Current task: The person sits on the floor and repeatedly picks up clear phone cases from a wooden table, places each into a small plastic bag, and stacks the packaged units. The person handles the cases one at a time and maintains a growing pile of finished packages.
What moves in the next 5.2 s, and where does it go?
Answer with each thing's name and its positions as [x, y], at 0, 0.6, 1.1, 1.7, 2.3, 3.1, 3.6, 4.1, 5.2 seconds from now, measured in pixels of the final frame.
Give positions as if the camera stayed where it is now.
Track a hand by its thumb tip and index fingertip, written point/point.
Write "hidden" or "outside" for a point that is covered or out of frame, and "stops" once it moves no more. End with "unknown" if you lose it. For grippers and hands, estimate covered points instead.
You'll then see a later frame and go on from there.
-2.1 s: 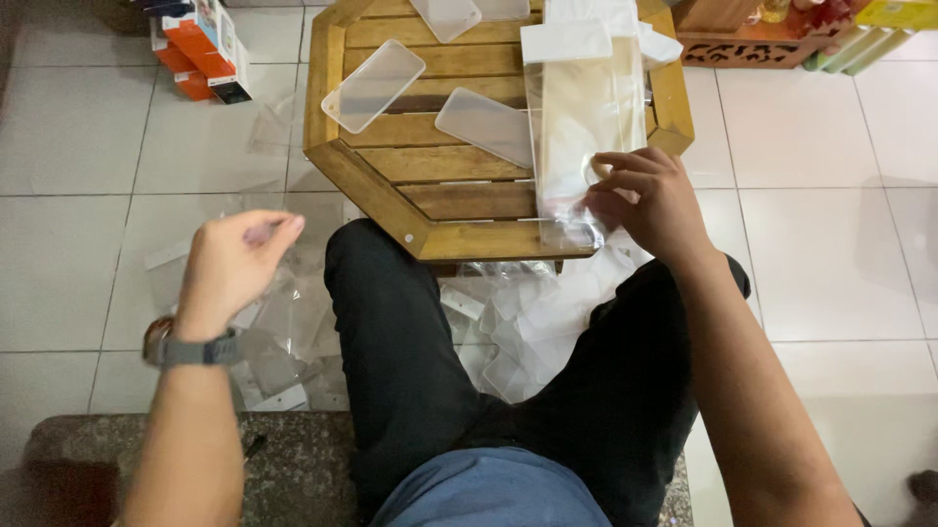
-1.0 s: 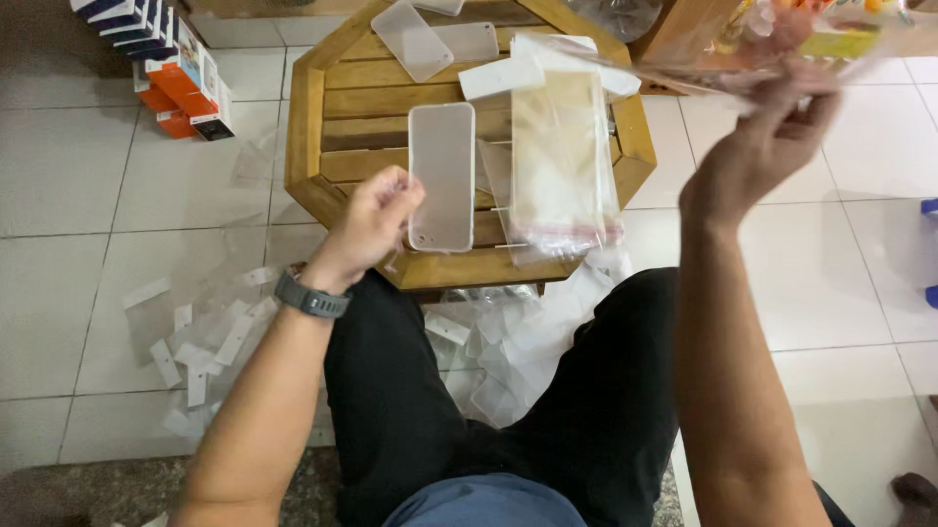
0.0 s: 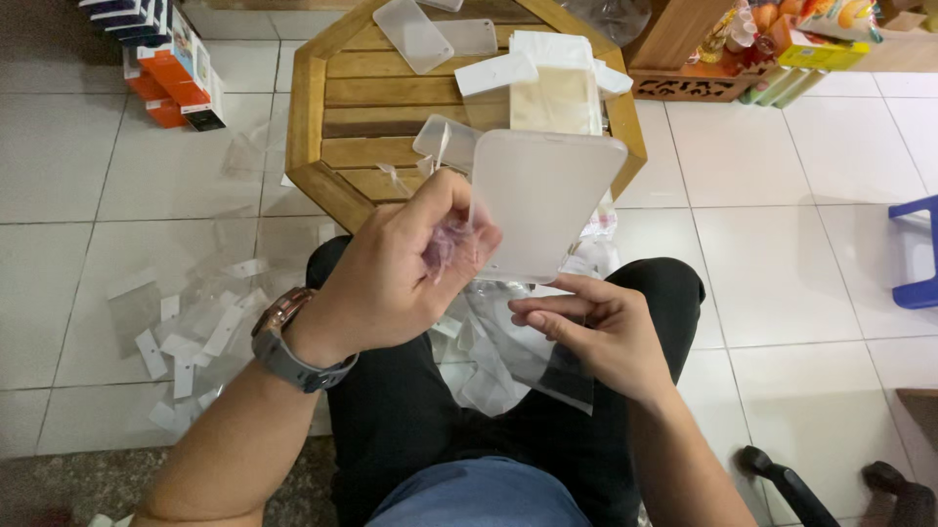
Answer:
clear phone case: [536, 202] [504, 328] [495, 346] [494, 360] [494, 366] [468, 488] [459, 459] hidden hidden
clear phone case: [451, 145] [451, 145] [451, 145] [451, 145] [451, 145] [451, 145] [451, 145] [451, 145] [375, 147]
clear plastic bag with white header: [539, 340] [515, 328] [501, 336] [494, 348] [502, 352] [486, 501] [474, 463] hidden hidden
clear plastic bag with white header: hidden hidden hidden hidden hidden hidden [559, 164] [554, 146] [529, 331]
bunch of thin pink and clear peel-off strips: [448, 242] [450, 279] [449, 313] [453, 279] [396, 320] [431, 405] [384, 393] [172, 321] [300, 114]
left hand: [489, 238]/[473, 232] [494, 297]/[489, 272] [491, 335]/[485, 298] [489, 324]/[496, 290] [409, 292]/[431, 291] [424, 458]/[469, 446] [415, 436]/[421, 420] [219, 303]/[216, 288] [357, 141]/[342, 145]
right hand: [538, 314]/[533, 277] [550, 293]/[516, 288] [556, 285]/[511, 273] [508, 321]/[489, 303] [584, 295]/[547, 283] [548, 423]/[522, 422] [517, 410]/[508, 389] [560, 222]/[562, 215] [574, 303]/[560, 281]

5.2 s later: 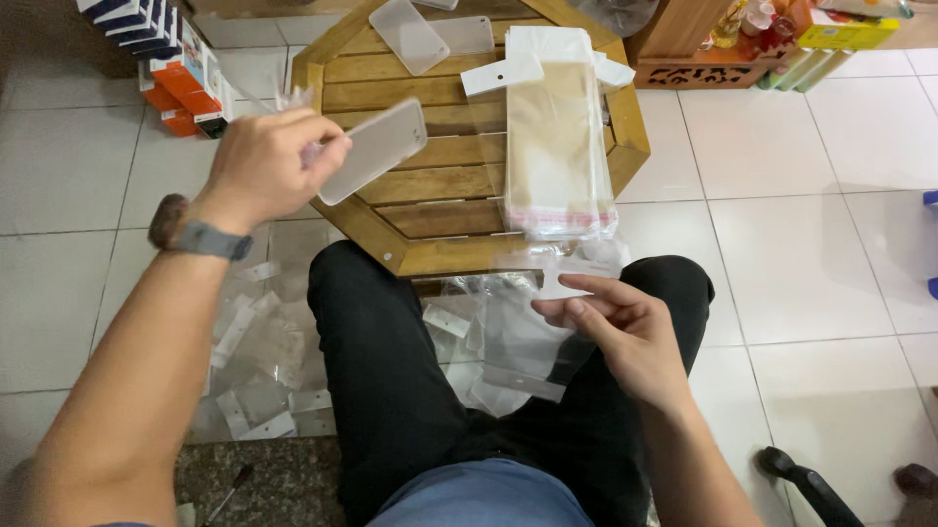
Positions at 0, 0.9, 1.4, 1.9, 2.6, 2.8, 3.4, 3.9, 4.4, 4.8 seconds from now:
clear phone case: [369, 151] [494, 320] [496, 337] [488, 362] [489, 394] [487, 447] [461, 445] hidden hidden hidden
clear phone case: [437, 3] [437, 3] [437, 3] [437, 3] [437, 3] [437, 3] [437, 3] [437, 3] [437, 3] outside
clear plastic bag with white header: [531, 331] [509, 317] [506, 329] [493, 345] [488, 378] [481, 447] [463, 449] hidden hidden hidden
clear plastic bag with white header: [516, 149] [516, 149] [516, 149] [516, 149] [516, 149] [516, 149] [516, 149] [528, 170] [586, 367] [581, 311]
bunch of thin pink and clear peel-off strips: [298, 120] [417, 239] [428, 266] [420, 242] [437, 374] [434, 415] [397, 384] [175, 319] [368, 72] outside
left hand: [354, 145]/[341, 149] [470, 288]/[454, 280] [486, 317]/[486, 291] [449, 260]/[454, 273] [470, 344]/[495, 344] [450, 387]/[486, 369] [421, 404]/[430, 400] [215, 305]/[220, 297] [389, 67]/[376, 68] [413, 27]/outside
right hand: [577, 303]/[562, 279] [547, 283]/[511, 280] [523, 297]/[499, 278] [514, 319]/[487, 310] [553, 329]/[528, 287] [542, 368]/[516, 350] [511, 404]/[495, 387] [587, 258]/[578, 243] [688, 343]/[687, 338] [599, 364]/[593, 356]

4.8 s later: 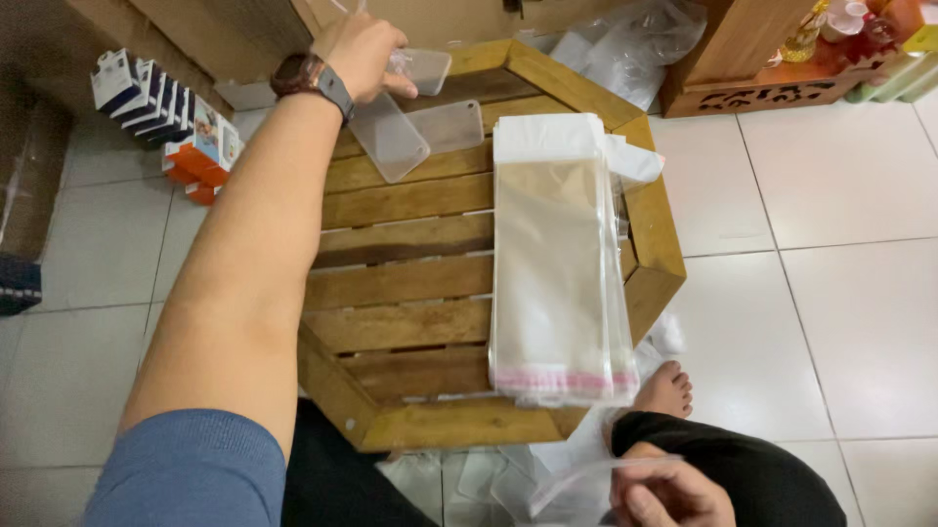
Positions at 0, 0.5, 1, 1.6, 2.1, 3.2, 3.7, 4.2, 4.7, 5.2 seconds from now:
clear phone case: [410, 70] [391, 87] [366, 101] [508, 509] outside outside outside outside outside outside
clear plastic bag with white header: [594, 495] [579, 470] [550, 471] outside outside outside outside outside outside outside
bunch of thin pink and clear peel-off strips: [384, 53] [365, 33] [280, 45] [420, 465] [450, 525] [325, 430] outside outside outside [295, 481]
left hand: [414, 94]/[394, 51] [395, 111]/[361, 87] [331, 25]/[329, 21] [486, 505]/[487, 457] outside/[516, 505] [279, 387]/[299, 419] outside/[495, 519] outside outside [313, 491]/[332, 485]
right hand: [635, 491]/[628, 478] [610, 500]/[598, 490] [601, 454]/[578, 417] [579, 456]/[543, 420] [564, 476]/[518, 439] [585, 493]/[545, 460] [614, 480]/[568, 431] outside outside [594, 372]/[573, 342]

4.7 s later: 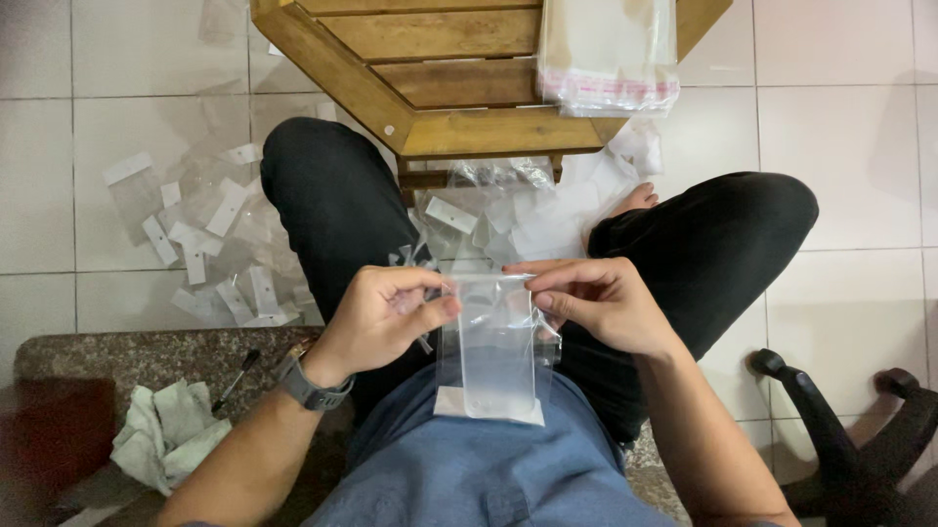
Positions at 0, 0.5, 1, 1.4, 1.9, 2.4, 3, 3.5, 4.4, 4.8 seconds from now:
clear phone case: [497, 351] [397, 279] hidden hidden hidden hidden hidden hidden hidden hidden
clear phone case: outside outside outside outside outside [470, 169] [527, 202] [532, 235] [524, 264] [501, 334]
clear plastic bag with white header: [494, 351] [396, 294] hidden hidden hidden hidden hidden hidden hidden hidden
clear plastic bag with white header: [607, 41] [607, 41] outside [742, 202] [580, 229] [550, 214] [538, 212] [537, 233] [528, 236] [493, 331]
bunch of thin pink and clear peel-off strips: [410, 285] [309, 230] [125, 137] outside outside [457, 30] [467, 74] [460, 159] [438, 226] [436, 297]
left hand: [450, 304]/[450, 298] [329, 238]/[344, 241] [174, 133]/[155, 116] outside outside [426, 149]/[425, 130] [535, 158]/[498, 141] [518, 199]/[514, 180] [467, 219]/[491, 207] [466, 261]/[501, 239]
right hand: [545, 298]/[531, 291] [610, 126]/[598, 90] outside [927, 198]/[832, 197] [628, 226]/[602, 211] [554, 208]/[540, 165] [568, 172]/[532, 158] [559, 182]/[528, 162] [631, 169]/[592, 151] [547, 259]/[524, 245]

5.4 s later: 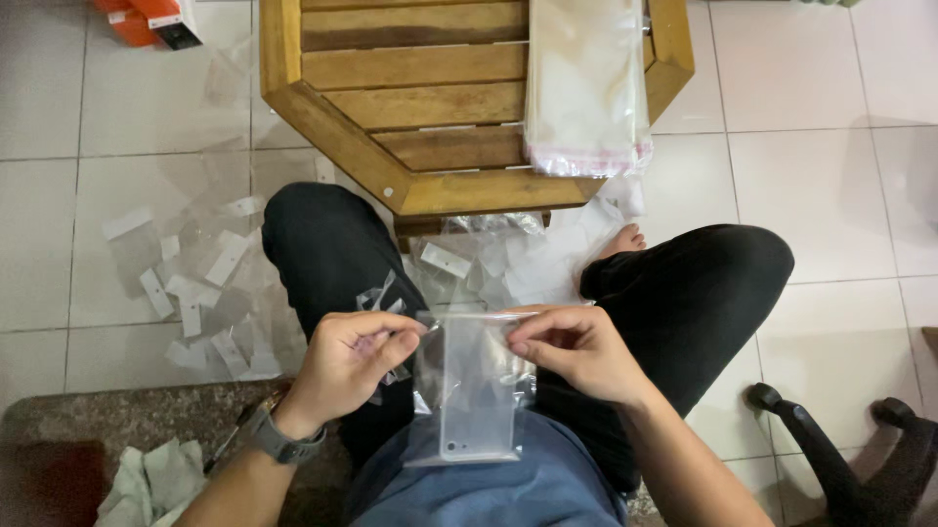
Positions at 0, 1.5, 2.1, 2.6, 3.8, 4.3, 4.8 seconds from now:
clear phone case: hidden outside [503, 235] [527, 255] [511, 284] [502, 310] [474, 413]
clear plastic bag with white header: [585, 70] [628, 264] [530, 264] [548, 254] [516, 274] [511, 289] [477, 415]
bunch of thin pink and clear peel-off strips: [374, 334] outside [491, 85] [469, 154] [463, 170] [414, 277] [411, 383]
left hand: [411, 339]/[418, 335] outside [481, 222]/[457, 177] [514, 211]/[503, 208] [511, 218]/[503, 217] [445, 262]/[461, 265] [439, 354]/[481, 337]
right hand: [516, 347]/[507, 341] [673, 221]/[644, 198] [551, 253]/[524, 223] [596, 203]/[546, 190] [531, 252]/[507, 235] [606, 219]/[567, 202] [532, 328]/[508, 321]

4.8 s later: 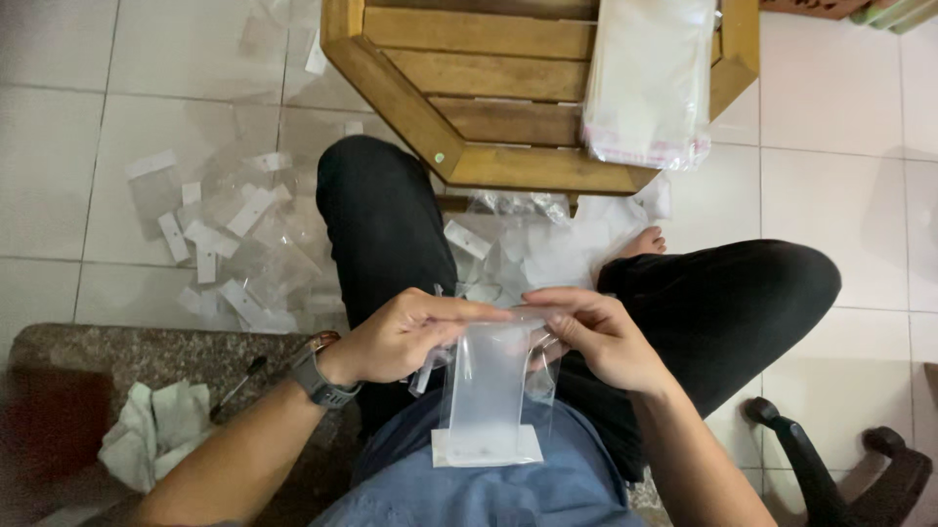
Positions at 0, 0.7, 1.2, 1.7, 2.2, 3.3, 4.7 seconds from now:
clear phone case: [488, 388] [388, 371] hidden hidden hidden hidden hidden
clear plastic bag with white header: [494, 389] [405, 369] hidden hidden hidden hidden hidden
bunch of thin pink and clear peel-off strips: [431, 351] [325, 328] hidden hidden hidden [565, 316] [629, 272]
left hand: [461, 327]/[504, 315] [340, 340]/[351, 337] [184, 300]/[168, 315] [399, 244]/[384, 247] [427, 230]/[411, 229] [578, 308]/[566, 310] [667, 293]/[655, 309]
right hand: [552, 313]/[527, 304] [512, 347]/[498, 294] [797, 214]/[790, 198] [769, 264]/[743, 262] [700, 227]/[702, 210] [589, 317]/[573, 309] [635, 257]/[640, 257]

